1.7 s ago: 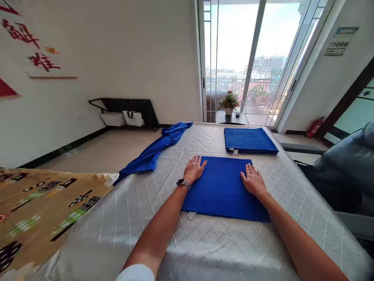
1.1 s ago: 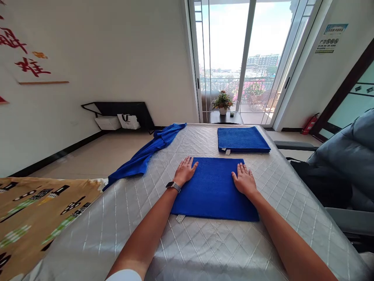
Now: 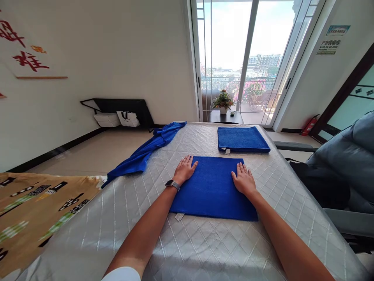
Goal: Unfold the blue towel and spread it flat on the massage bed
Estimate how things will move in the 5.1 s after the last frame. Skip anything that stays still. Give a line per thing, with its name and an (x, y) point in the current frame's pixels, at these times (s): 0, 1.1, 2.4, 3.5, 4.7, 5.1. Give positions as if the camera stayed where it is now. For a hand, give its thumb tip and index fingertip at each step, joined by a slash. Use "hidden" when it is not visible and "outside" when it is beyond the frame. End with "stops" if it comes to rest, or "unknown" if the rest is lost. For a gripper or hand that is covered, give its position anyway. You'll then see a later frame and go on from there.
left hand: (197, 163)/(192, 156) (218, 176)/(213, 183) (210, 166)/(207, 169) (217, 166)/(221, 171) (215, 176)/(218, 174) (213, 179)/(216, 176)
right hand: (233, 172)/(239, 164) (223, 190)/(214, 182) (221, 187)/(210, 173) (214, 191)/(215, 169) (233, 173)/(230, 159) (230, 169)/(235, 161)

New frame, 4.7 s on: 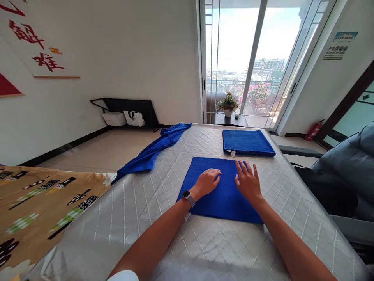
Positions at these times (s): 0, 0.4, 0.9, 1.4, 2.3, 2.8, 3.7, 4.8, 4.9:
left hand: (220, 178)/(224, 176) (219, 180)/(222, 178) (246, 169)/(246, 167) (209, 165)/(207, 159) (200, 162)/(198, 157) (242, 191)/(238, 178) (201, 183)/(196, 173) (245, 214)/(245, 192) (247, 213)/(246, 191)

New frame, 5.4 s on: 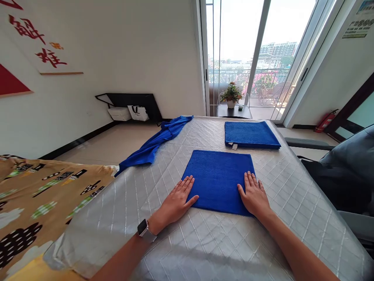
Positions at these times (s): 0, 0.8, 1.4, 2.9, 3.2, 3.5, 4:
left hand: (197, 197)/(196, 179) (227, 201)/(227, 183) (203, 176)/(199, 166) (239, 179)/(237, 168) (203, 165)/(197, 157) (200, 164)/(193, 156) (200, 164)/(193, 156)
right hand: (239, 186)/(245, 174) (240, 196)/(246, 182) (239, 196)/(246, 182) (240, 173)/(246, 164) unknown

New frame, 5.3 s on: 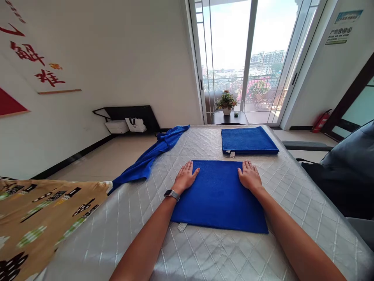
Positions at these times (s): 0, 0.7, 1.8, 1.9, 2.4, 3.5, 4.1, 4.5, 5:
left hand: (198, 169)/(191, 162) (205, 172)/(204, 164) (197, 173)/(191, 165) (197, 172)/(190, 165) (197, 173)/(190, 166) (216, 168)/(211, 161) unknown
right hand: (239, 169)/(244, 161) (240, 181)/(245, 171) (240, 184)/(244, 173) (240, 184)/(244, 174) (237, 170)/(242, 162) (237, 169)/(242, 162) (238, 169)/(243, 162) (238, 175)/(244, 166) (237, 174)/(243, 166)

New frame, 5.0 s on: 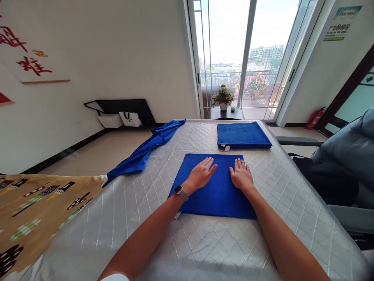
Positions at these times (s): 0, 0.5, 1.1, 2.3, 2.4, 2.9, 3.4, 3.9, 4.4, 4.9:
left hand: (216, 167)/(214, 160) (221, 174)/(218, 165) (196, 170)/(190, 162) (224, 186)/(221, 173) (209, 182)/(206, 170) (186, 178)/(180, 168) (195, 181)/(191, 168) (235, 200)/(232, 182) (188, 195)/(184, 181) (188, 196)/(183, 181)
right hand: (231, 167)/(237, 160) (230, 168)/(236, 160) (233, 169)/(239, 161) (231, 178)/(238, 168) (231, 178)/(237, 168) (232, 179)/(239, 169) (231, 193)/(238, 179) (231, 193)/(237, 180) (231, 193)/(238, 179) (233, 202)/(241, 187)

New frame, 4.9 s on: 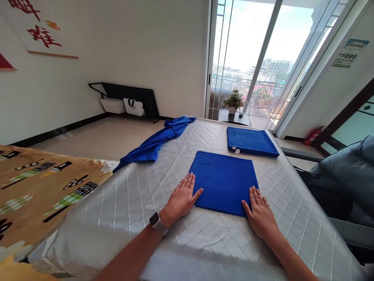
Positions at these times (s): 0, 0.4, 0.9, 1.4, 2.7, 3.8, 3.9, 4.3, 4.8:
left hand: (202, 191)/(195, 176) (216, 197)/(213, 179) (233, 215)/(229, 193) (196, 207)/(192, 187) (221, 180)/(217, 168) (242, 185)/(241, 170) (249, 182)/(246, 170) (219, 166)/(212, 158) (208, 162)/(199, 155)
right hand: (243, 202)/(250, 189) (242, 201)/(249, 188) (243, 202)/(249, 188) (243, 203)/(249, 189) (241, 182)/(246, 173) (241, 170)/(247, 163) (242, 171)/(246, 163) unknown

